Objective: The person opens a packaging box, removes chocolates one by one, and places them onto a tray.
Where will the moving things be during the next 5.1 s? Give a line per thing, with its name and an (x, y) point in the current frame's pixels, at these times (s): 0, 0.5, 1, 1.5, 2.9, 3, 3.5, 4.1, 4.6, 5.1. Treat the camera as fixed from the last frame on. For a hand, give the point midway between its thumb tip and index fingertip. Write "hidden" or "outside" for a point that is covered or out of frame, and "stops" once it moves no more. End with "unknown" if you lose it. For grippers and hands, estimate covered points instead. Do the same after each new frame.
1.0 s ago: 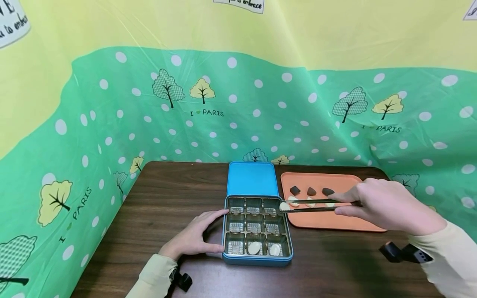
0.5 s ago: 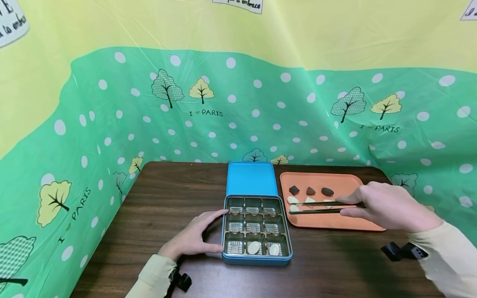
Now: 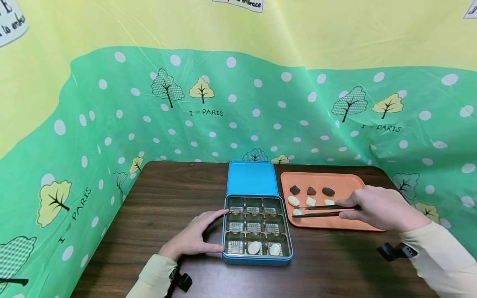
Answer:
dark metal tongs: (328, 211) (327, 211) (327, 209) (328, 206) (291, 234) (289, 234) (284, 235) (279, 236) stops
right hand: (347, 216) (345, 218) (346, 215) (348, 213) (309, 236) (310, 240) (301, 241) (294, 241) stops

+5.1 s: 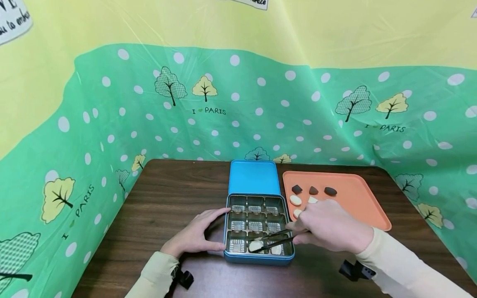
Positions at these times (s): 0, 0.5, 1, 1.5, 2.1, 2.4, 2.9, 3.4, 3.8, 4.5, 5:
dark metal tongs: (282, 238) (283, 237) (290, 232) (306, 220) (332, 207) (341, 207) (349, 212) (346, 212) (346, 212) (343, 212) (333, 219)
oval ridged white chocolate: (256, 246) (257, 245) (259, 238) (272, 223) (297, 207) (308, 206) (317, 212) stops
right hand: (298, 242) (301, 239) (307, 234) (328, 225) (354, 214) (364, 211) (370, 218) (366, 217) (366, 217) (364, 217) (354, 225)

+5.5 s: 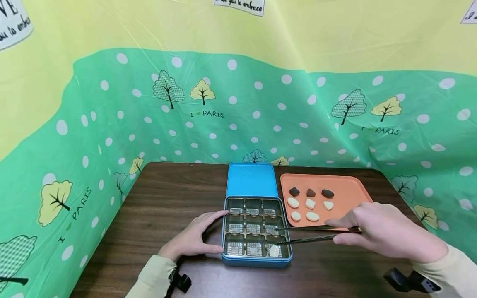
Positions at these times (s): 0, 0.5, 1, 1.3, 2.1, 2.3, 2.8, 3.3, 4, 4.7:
dark metal tongs: (317, 234) (309, 239) (304, 241) (304, 241) (301, 242) (301, 241) (305, 238) (311, 233) (335, 215) (363, 212)
round patterned white chocolate: (274, 250) (274, 250) (274, 250) (275, 249) (275, 249) (275, 249) (275, 245) (277, 238) (301, 216) (330, 212)
right hand: (339, 239) (334, 247) (325, 249) (322, 247) (326, 252) (326, 252) (328, 248) (330, 240) (357, 221) (386, 222)

